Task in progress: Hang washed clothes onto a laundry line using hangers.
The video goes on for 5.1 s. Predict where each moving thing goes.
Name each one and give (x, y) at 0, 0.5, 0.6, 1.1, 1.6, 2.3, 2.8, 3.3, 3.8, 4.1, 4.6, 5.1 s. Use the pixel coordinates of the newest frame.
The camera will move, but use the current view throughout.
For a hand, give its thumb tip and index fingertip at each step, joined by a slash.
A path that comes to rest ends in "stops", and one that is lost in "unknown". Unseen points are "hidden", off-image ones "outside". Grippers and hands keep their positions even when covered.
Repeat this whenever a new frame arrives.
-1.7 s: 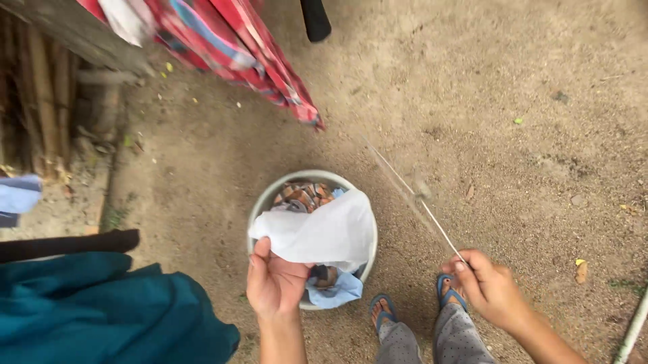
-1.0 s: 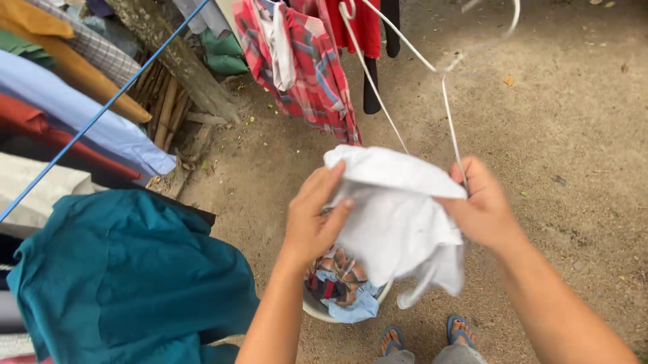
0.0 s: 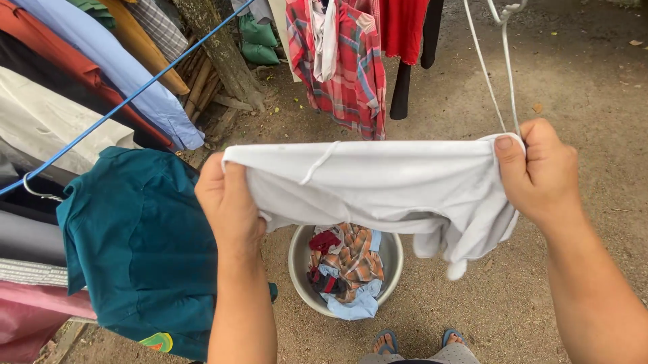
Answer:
white T-shirt: (375, 187) (414, 212) (431, 231) (434, 231) (381, 243) (378, 240) (393, 233) (323, 212) (344, 218) (355, 235) (355, 218) (339, 226)
white wire hanger: (498, 66) (402, 95) (405, 93) (416, 93) (411, 132) (464, 121) (458, 134) (415, 207) (392, 201) (379, 204) (424, 196) (412, 153)
left hand: (239, 153)/(248, 164) (305, 164)/(313, 139) (334, 191)/(339, 186) (395, 232)/(398, 228) (366, 185)/(370, 188) (307, 196)/(316, 188) (338, 168)/(328, 180) (312, 160)/(310, 164) (333, 167)/(335, 171) (349, 161)/(339, 167) (370, 175)/(354, 170) (355, 162)/(333, 162)
right hand: (505, 139)/(518, 148) (464, 160)/(461, 165) (462, 152)/(457, 161) (475, 154)/(463, 157) (424, 204)/(434, 203) (467, 204)/(481, 195) (487, 215)/(506, 215) (515, 262)/(507, 277) (457, 239)/(453, 253) (456, 242)/(450, 255) (537, 212)/(504, 236) (391, 256)/(380, 243)

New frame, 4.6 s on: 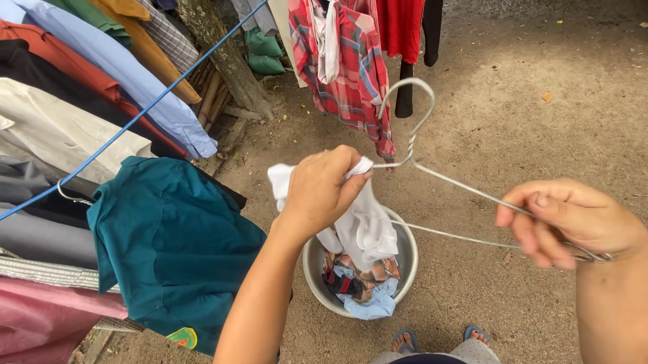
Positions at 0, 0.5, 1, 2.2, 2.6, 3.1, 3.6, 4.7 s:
white T-shirt: (354, 217) (339, 225) (334, 259) (397, 260) (414, 259) (385, 240) (438, 225) (405, 181)
white wire hanger: (420, 192) (406, 151) (329, 186) (417, 216) (411, 213) (345, 212) (360, 200) (349, 130)
left hand: (366, 174)/(351, 170) (351, 162)/(330, 164) (289, 205)/(274, 206) (375, 220)/(363, 220) (365, 233)/(353, 212) (292, 246)/(291, 248) (313, 243)/(315, 237) (302, 151)/(302, 157)
right hand: (529, 201)/(500, 227) (392, 254)/(381, 242) (426, 236)/(426, 229) (426, 180)/(407, 184) (416, 162)/(399, 171) (450, 185)/(436, 158) (501, 158)/(506, 171) (451, 126)/(451, 144)

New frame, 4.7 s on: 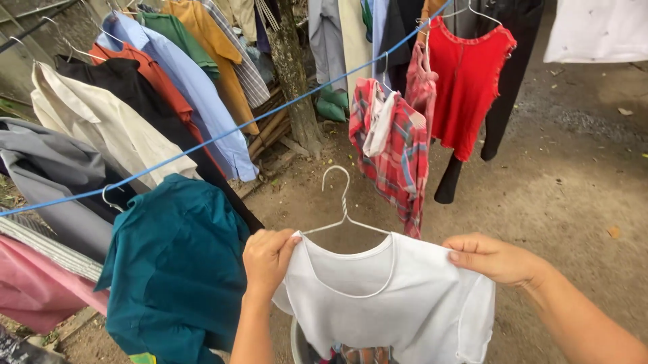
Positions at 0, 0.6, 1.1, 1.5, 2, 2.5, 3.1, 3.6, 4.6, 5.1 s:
white T-shirt: (385, 298) (376, 190) (378, 158) (372, 163) (393, 144) stops
white wire hanger: (346, 227) (364, 120) (360, 92) (347, 118) hidden hidden hidden hidden hidden hidden
light blue shirt: outside outside outside outside outside outside outside outside (383, 280) (425, 209)
left hand: (297, 235)/(296, 238) (288, 184)/(281, 174) (319, 130)/(296, 107) (309, 149)/(289, 128) (319, 264)/(302, 263) outside outside outside (343, 338)/(345, 334) (364, 289)/(342, 269)
right hand: (447, 256)/(444, 272) (401, 146)/(397, 151) (389, 126)/(386, 132) (377, 145)/(376, 150) (393, 153)/(395, 140) (414, 307)/(403, 300) (425, 336)/(418, 329) (424, 338)/(416, 330) (397, 274)/(387, 263) (442, 143)/(428, 140)

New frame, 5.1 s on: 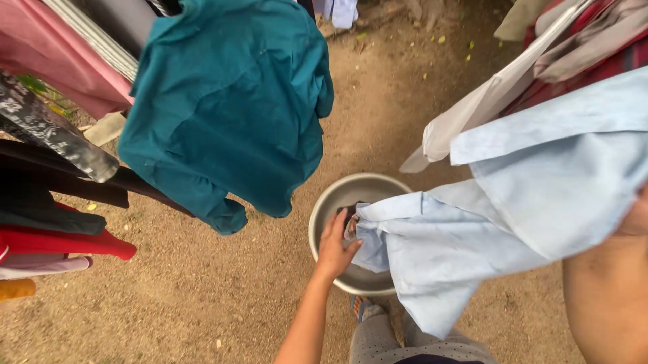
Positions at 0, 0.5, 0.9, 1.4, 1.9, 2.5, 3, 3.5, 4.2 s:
light blue shirt: (496, 207) (504, 191) (367, 254) outside outside outside outside outside outside
left hand: (360, 243)/(347, 210) (362, 223)/(365, 220) (306, 290)/(297, 265) outside outside outside outside outside outside
right hand: (614, 129)/(587, 107) outside (435, 206)/(414, 179) (341, 354)/(301, 339) outside outside outside outside outside

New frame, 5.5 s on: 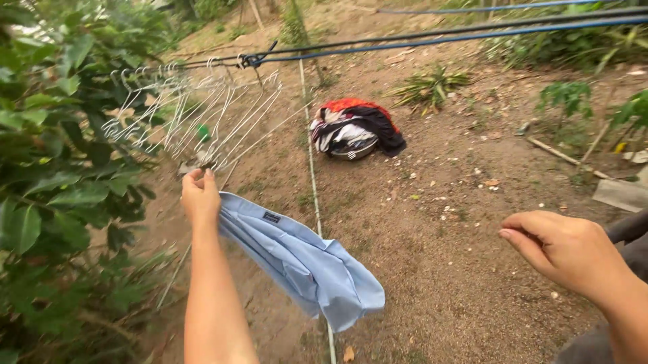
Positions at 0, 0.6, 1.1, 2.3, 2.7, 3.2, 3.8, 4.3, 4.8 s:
light blue shirt: (304, 263) (292, 236) (313, 233) (352, 240) (361, 213) (350, 229) (359, 246) (365, 234) (348, 228)
white wire hanger: (265, 133) (281, 125) hidden (491, 263) (466, 250) (440, 214) (388, 192) (350, 207) (390, 210)
left hand: (210, 172)/(201, 172) (241, 141)/(243, 146) (269, 128)/(272, 136) (352, 169)/(343, 171) (374, 167)/(376, 171) (388, 192)/(387, 181) (339, 166)/(342, 162) (318, 188)/(320, 189) (361, 196)/(360, 195)
right hand: (508, 238)/(504, 228) (468, 224)/(469, 214) (456, 228)/(461, 220) (507, 264)/(515, 291) (448, 240)/(463, 249) (430, 210)/(440, 200) (443, 284)/(438, 281) (498, 232)/(497, 234) (410, 212)/(416, 173)

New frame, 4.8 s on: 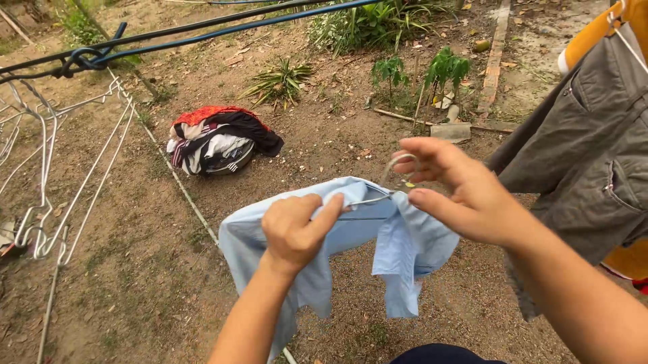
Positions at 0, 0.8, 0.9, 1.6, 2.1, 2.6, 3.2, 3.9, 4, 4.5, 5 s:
light blue shirt: (339, 243) (424, 248) (427, 250) (456, 239) (502, 219) (540, 163) (522, 146) (526, 156) (535, 165) (535, 165) (530, 179)
white wire hanger: (377, 202) (428, 198) (428, 206) (441, 166) (509, 119) outside outside (594, 13) (594, 14) (594, 14) (579, 23)
left hand: (336, 200)/(337, 199) (373, 257)/(375, 244) (367, 227)/(364, 205) (387, 169)/(384, 165) (432, 121)/(431, 107) (436, 21)/outside (444, 29)/outside (449, 33)/outside (450, 34)/outside (605, 130)/(597, 96) (608, 125)/(587, 118)
right hand: (415, 194)/(402, 152) (432, 180)/(421, 183) (432, 193)/(421, 196) (552, 248)/(549, 227) (583, 227)/(562, 238) (611, 132)/(587, 135) (586, 118)/(570, 130) (616, 146)/(624, 124) outside outside outside

